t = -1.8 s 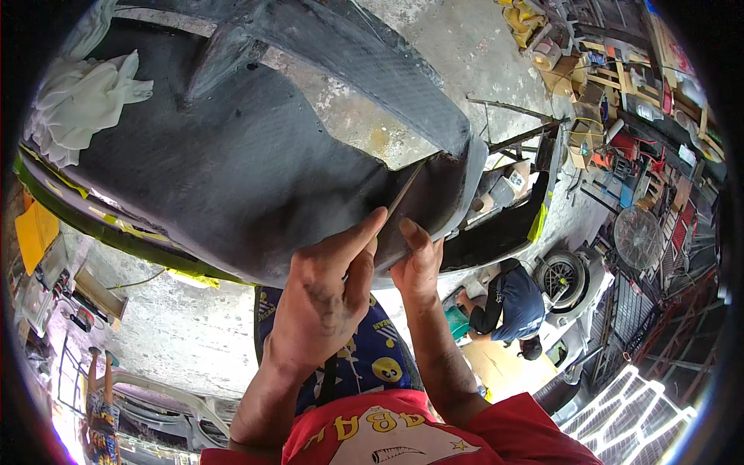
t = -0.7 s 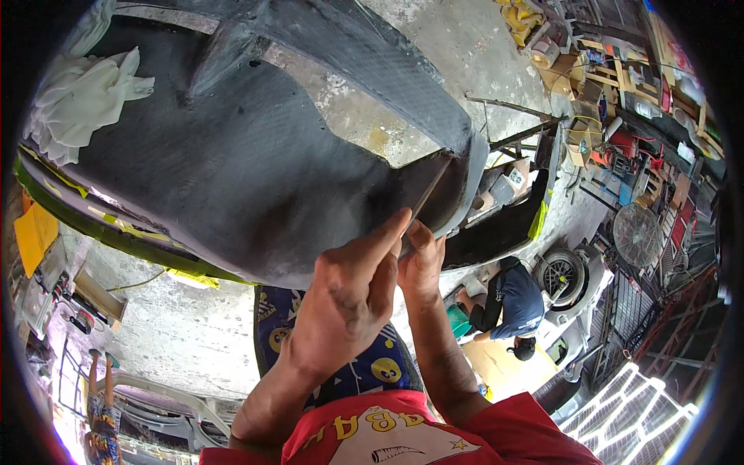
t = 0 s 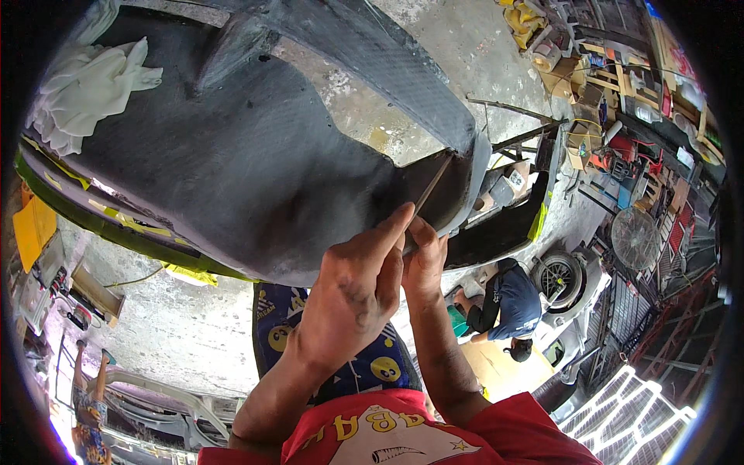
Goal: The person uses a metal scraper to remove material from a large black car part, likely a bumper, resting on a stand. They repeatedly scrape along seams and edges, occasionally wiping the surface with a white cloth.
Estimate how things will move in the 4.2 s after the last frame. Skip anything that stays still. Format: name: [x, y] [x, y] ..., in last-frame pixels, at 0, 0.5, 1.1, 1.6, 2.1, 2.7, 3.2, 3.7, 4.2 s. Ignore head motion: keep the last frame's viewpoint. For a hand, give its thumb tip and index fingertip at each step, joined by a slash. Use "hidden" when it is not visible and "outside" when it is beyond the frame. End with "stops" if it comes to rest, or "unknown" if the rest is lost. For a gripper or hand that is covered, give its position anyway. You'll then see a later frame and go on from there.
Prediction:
thin metal scraper with black handle: [418, 205] [422, 201] [406, 208] [380, 217] [333, 253] [336, 340] [313, 271] [323, 259] [327, 255]
left hand: [395, 245]/[411, 205] [401, 244]/[412, 207] [385, 251]/[394, 208] [374, 235]/[376, 210] [323, 284]/[326, 256] [308, 354]/[326, 333] [292, 296]/[305, 265] [300, 281]/[317, 253] [303, 275]/[321, 250]
right hand: [406, 225]/[412, 194] [398, 228]/[408, 201] [410, 220]/[413, 191] [406, 221]/[410, 189] [395, 238]/[406, 189] [410, 313]/[392, 311] [430, 258]/[434, 230] [378, 249]/[382, 229] [378, 250]/[379, 230]

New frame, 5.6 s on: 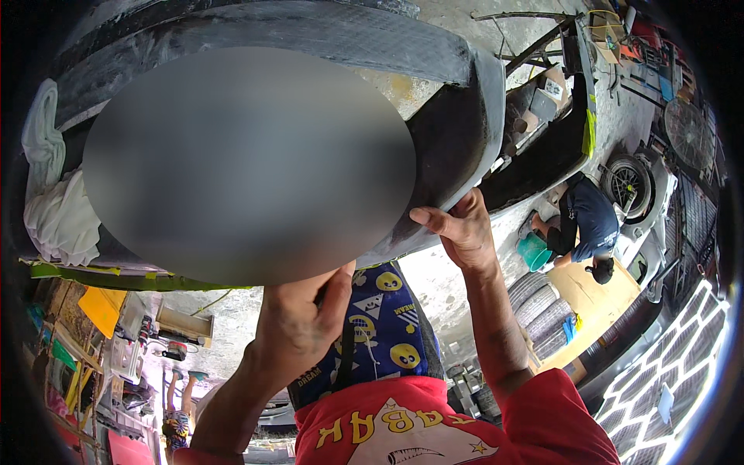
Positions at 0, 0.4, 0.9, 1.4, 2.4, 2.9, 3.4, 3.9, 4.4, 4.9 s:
thin metal scraper with black handle: hidden [378, 237] [375, 238] [380, 234] [450, 289] [441, 291] [370, 275] [398, 274] [440, 300] [347, 247]
left hand: [350, 265]/[358, 232] [366, 267]/[370, 241] [364, 268]/[368, 240] [365, 263]/[370, 236] [439, 314]/[438, 285] [422, 339]/[424, 287] [391, 263]/[379, 244] [411, 308]/[401, 282] [442, 306]/[431, 285] [361, 234]/[359, 216]
right hand: [415, 219]/[412, 197] [418, 215]/[416, 195] [426, 209]/[425, 176] [426, 207]/[424, 180] [496, 257]/[483, 225] [493, 231]/[483, 226] [540, 164]/[511, 158] [452, 200]/[443, 154] [481, 245]/[465, 241] [456, 210]/[442, 164]

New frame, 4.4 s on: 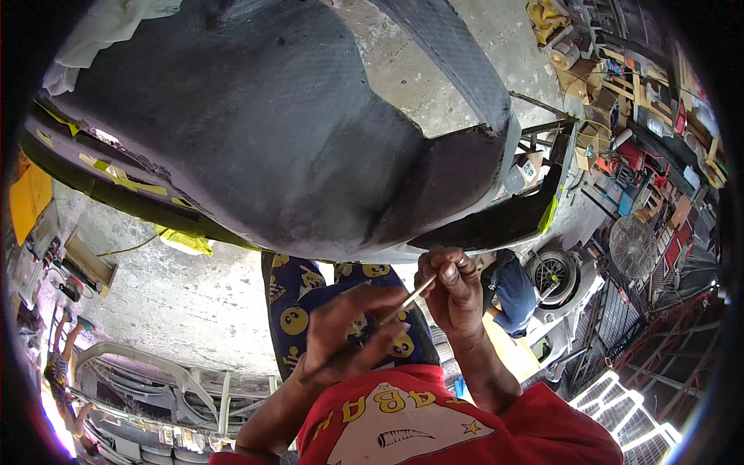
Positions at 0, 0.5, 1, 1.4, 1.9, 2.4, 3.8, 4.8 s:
thin metal scraper with black handle: [394, 313] [333, 227] [404, 315] [364, 333] [367, 228] [364, 220] [375, 213] [371, 240]
left hand: [394, 319]/[393, 294] [355, 219]/[357, 201] [384, 343]/[407, 319] [335, 344]/[351, 297] [328, 261]/[355, 215] [320, 252]/[350, 213] [323, 253]/[361, 208] [348, 270]/[359, 237]
right hand: [446, 271]/[431, 265] [435, 233]/[432, 191] [441, 293]/[417, 283] [429, 284]/[416, 283] [450, 237]/[454, 202] [395, 209]/[419, 185] [400, 206]/[410, 193] [405, 205]/[407, 192]

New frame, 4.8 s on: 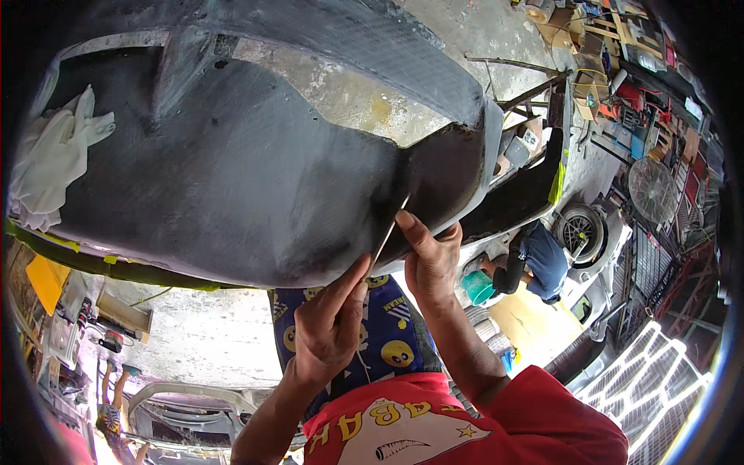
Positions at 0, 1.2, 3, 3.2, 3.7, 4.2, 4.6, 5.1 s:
thin metal scraper with black handle: [375, 257] [375, 256] [379, 263] [378, 261] [382, 248] [379, 254] [352, 240] [369, 232]
left hand: [359, 289]/[363, 257] [352, 295]/[363, 257] [362, 290]/[371, 258] [361, 288]/[371, 254] [358, 291]/[372, 254] [362, 286]/[376, 247] [334, 278]/[342, 249] [357, 263]/[362, 228]
right hand: [400, 218]/[403, 201] [397, 218]/[405, 202] [402, 218]/[412, 196] [401, 218]/[411, 196] [404, 216]/[413, 196] [404, 215]/[412, 199] [406, 225]/[414, 194] [400, 225]/[407, 185]

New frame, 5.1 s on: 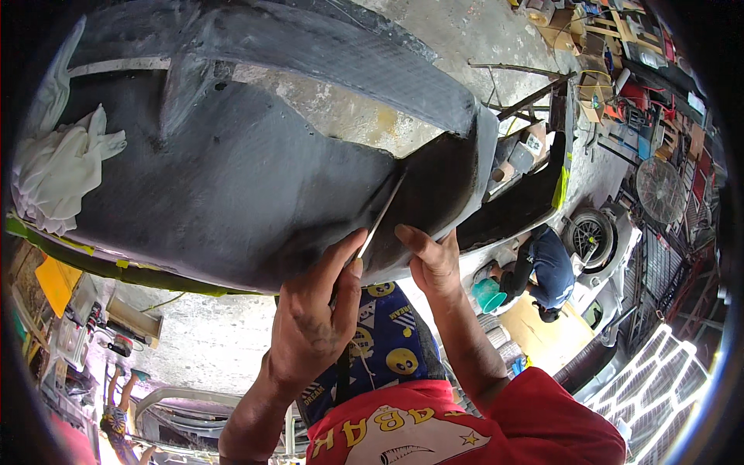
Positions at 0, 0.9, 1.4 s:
thin metal scraper with black handle: [367, 241] [368, 223] [382, 242]
left hand: [356, 270]/[361, 237] [353, 260]/[358, 226] [379, 273]/[375, 238]
right hand: [398, 233]/[406, 194] [392, 235]/[393, 201] [394, 236]/[400, 197]

